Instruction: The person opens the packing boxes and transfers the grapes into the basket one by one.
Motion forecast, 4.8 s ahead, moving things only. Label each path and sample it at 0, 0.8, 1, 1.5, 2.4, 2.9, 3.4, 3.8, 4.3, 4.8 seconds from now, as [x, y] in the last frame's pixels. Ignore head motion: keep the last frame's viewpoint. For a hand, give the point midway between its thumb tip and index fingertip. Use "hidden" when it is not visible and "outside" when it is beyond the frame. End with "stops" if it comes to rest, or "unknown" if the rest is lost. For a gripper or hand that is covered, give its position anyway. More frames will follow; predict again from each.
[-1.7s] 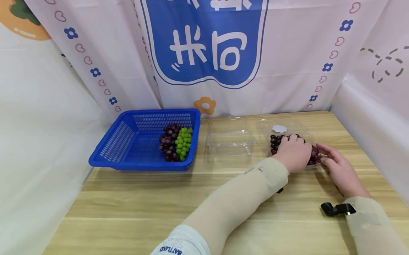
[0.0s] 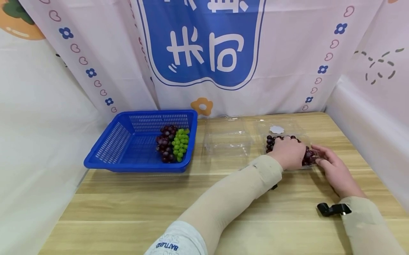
red grape bunch: [305, 157] [301, 155] [301, 152] [293, 139] [263, 122] [247, 109] [198, 92] [164, 101] [149, 117] [148, 132]
left hand: [296, 157] [293, 155] [293, 151] [284, 134] [252, 108] [236, 88] [187, 71] [160, 81] [146, 106] [146, 123]

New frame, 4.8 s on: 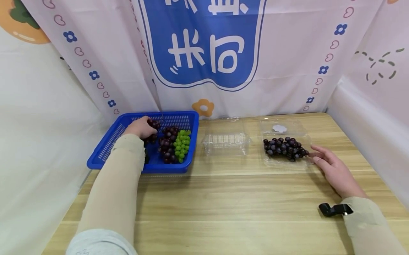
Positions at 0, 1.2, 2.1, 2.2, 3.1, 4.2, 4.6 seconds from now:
red grape bunch: [150, 132] [153, 146] stops
dark purple grape bunch: [284, 148] [284, 148] [284, 148] [284, 148] [284, 148] [292, 146] [293, 149]
left hand: [148, 124] [150, 126] [216, 120] [223, 120] [270, 139] [291, 148] [289, 149]

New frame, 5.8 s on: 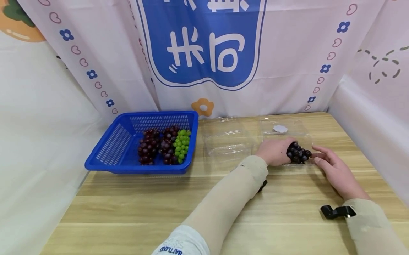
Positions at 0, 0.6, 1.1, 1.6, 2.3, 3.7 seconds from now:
dark purple grape bunch: [294, 152] [297, 136] [286, 106] [212, 80] [138, 102] [127, 148]
left hand: [289, 151] [293, 134] [281, 99] [202, 68] [133, 94] [126, 134]

